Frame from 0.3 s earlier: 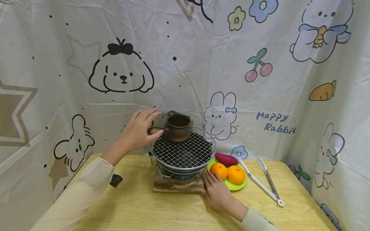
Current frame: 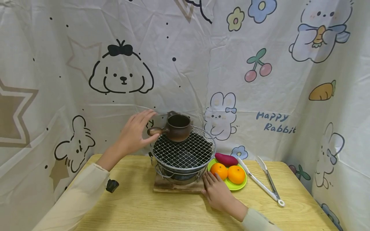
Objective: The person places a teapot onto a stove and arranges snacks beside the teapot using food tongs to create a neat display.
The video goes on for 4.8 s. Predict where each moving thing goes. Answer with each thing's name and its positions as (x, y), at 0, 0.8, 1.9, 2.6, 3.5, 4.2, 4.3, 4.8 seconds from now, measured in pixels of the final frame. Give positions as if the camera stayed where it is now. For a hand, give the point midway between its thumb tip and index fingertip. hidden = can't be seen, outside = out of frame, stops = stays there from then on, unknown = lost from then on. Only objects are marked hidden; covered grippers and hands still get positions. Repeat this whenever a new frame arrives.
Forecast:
left hand: (158, 124) (151, 140) (150, 162) (154, 173) (159, 177) stops

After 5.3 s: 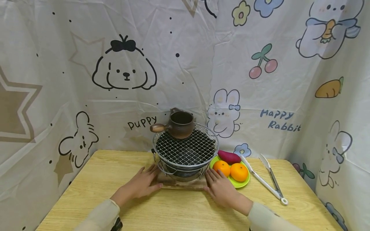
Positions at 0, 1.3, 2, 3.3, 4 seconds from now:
right hand: (204, 178) (207, 177) (215, 168) (238, 154) (248, 153)

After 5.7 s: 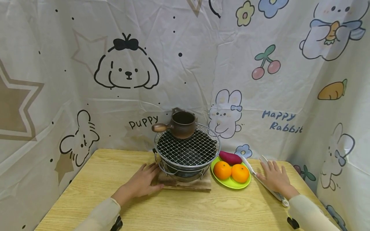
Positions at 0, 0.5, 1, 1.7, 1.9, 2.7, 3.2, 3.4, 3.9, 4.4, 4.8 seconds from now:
white and metal food tongs: (268, 184) (268, 184) (268, 183) (267, 182) (267, 182) (267, 181) (267, 180) (268, 179) (272, 178) (271, 173) (267, 167)
right hand: (256, 167) (258, 168) (259, 169) (261, 171) (261, 172) (261, 174) (263, 173) (264, 173) (267, 170) (266, 165) (262, 159)

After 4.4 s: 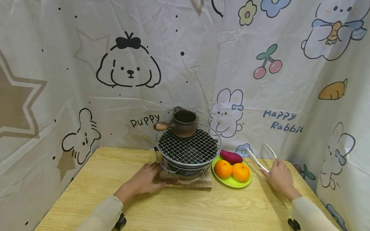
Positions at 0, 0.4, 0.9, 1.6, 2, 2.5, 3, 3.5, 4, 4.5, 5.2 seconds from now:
white and metal food tongs: (272, 172) (268, 166) (262, 158) (257, 157) (257, 157) (256, 160) (256, 161) (255, 164) (253, 166) (251, 168) (250, 170)
right hand: (267, 164) (262, 158) (257, 150) (250, 152) (251, 152) (249, 154) (247, 156) (247, 158) (243, 160) (241, 163) (240, 166)

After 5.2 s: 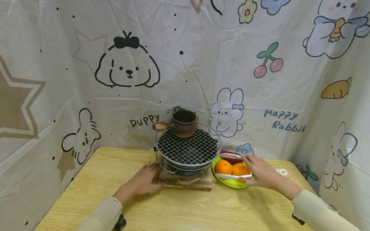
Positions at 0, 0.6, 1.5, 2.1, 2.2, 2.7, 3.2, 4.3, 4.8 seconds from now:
orange: (224, 169) (224, 169) (224, 169) (223, 169) (223, 169) (224, 168) (223, 168) (223, 165) (226, 162)

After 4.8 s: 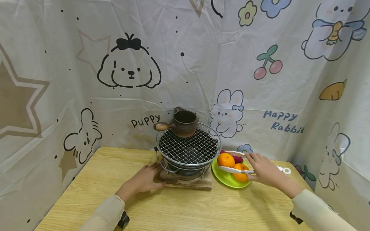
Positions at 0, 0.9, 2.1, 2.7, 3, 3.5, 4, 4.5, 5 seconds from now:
white and metal food tongs: (253, 167) (255, 165) (259, 159) (260, 155) (260, 153) (261, 151) (263, 149) (263, 146) (263, 143)
orange: (226, 162) (228, 158) (230, 151) (232, 146) (232, 143) (234, 141) (235, 138) (235, 134) (234, 131)
right hand: (243, 163) (245, 160) (248, 153) (251, 150) (251, 147) (252, 146) (254, 144) (254, 141) (254, 138)

